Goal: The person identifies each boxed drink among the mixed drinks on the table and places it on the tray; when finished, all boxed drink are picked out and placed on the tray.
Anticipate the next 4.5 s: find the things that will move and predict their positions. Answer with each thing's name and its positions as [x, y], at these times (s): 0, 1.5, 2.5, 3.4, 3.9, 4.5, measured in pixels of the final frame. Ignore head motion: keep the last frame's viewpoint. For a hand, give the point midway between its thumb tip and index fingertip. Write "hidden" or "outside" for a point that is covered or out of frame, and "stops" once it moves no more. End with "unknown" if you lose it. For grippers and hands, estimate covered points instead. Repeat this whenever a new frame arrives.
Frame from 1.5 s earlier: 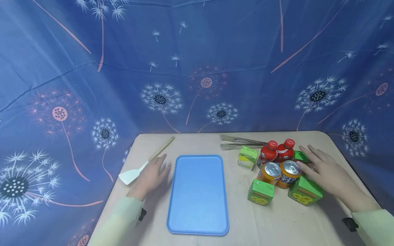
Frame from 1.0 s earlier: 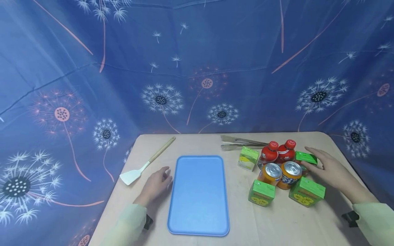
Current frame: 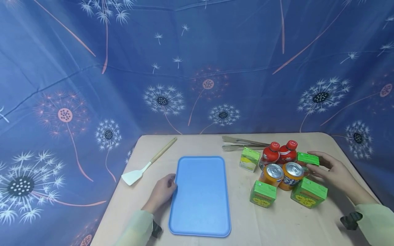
green and dark red drink carton: [307, 162] [312, 162] [319, 156] [306, 155] [289, 154] [270, 154]
right hand: [314, 160] [323, 157] [333, 149] [318, 150] [301, 149] [280, 148]

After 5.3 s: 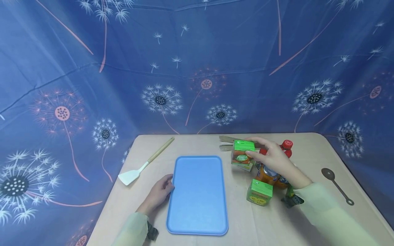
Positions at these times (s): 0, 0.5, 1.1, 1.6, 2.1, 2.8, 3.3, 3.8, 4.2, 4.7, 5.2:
green and dark red drink carton: [243, 153] [232, 154] [217, 155] [207, 157] [197, 159] [188, 160] stops
right hand: [251, 146] [238, 148] [221, 149] [211, 150] [201, 154] [192, 155] [189, 154] [189, 154] [189, 154] [198, 155] [209, 157]

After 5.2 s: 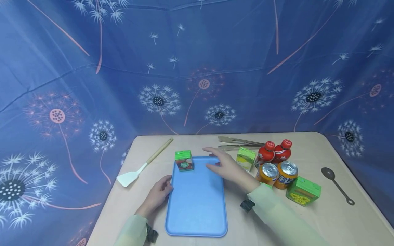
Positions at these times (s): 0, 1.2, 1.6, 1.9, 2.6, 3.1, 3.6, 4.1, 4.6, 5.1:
right hand: [208, 157] [253, 160] [267, 163] [277, 165] [304, 171] [318, 180] [317, 189] stops

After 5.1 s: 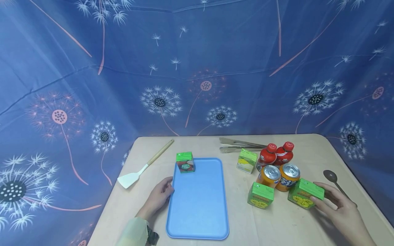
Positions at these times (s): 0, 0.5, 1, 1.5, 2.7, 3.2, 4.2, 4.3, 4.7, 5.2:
green drink carton with yellow flowers: [306, 194] [310, 192] [317, 186] [318, 182] [288, 173] [271, 170] [250, 170] [248, 170] [239, 169] [229, 171]
right hand: [317, 191] [322, 187] [330, 180] [332, 175] [300, 166] [283, 163] [260, 163] [258, 164] [248, 164] [237, 166]

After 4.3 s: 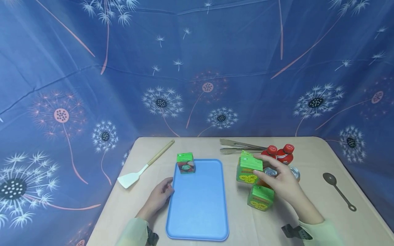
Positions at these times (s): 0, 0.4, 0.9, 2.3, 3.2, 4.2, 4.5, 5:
green drink carton with yellow flowers: [249, 171] [240, 170] [230, 172] [203, 181] [188, 185] [183, 185] stops
right hand: [259, 165] [249, 165] [237, 167] [208, 176] [192, 180] [188, 181] [196, 179] [218, 174]

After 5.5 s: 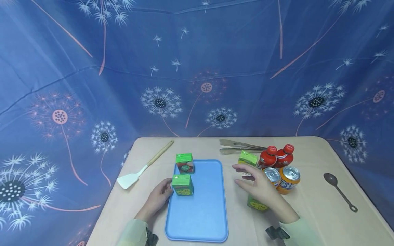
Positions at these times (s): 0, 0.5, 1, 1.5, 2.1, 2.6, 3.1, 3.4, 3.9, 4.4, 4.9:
green drink carton with yellow flowers: [257, 202] [257, 202] [261, 198] [261, 198] [260, 198] [257, 197] [248, 192] [241, 187] [229, 178] [220, 170] [213, 166]
right hand: [238, 175] [254, 186] [266, 196] [272, 198] [270, 198] [268, 195] [258, 189] [251, 184] [238, 173] [229, 165] [221, 161]

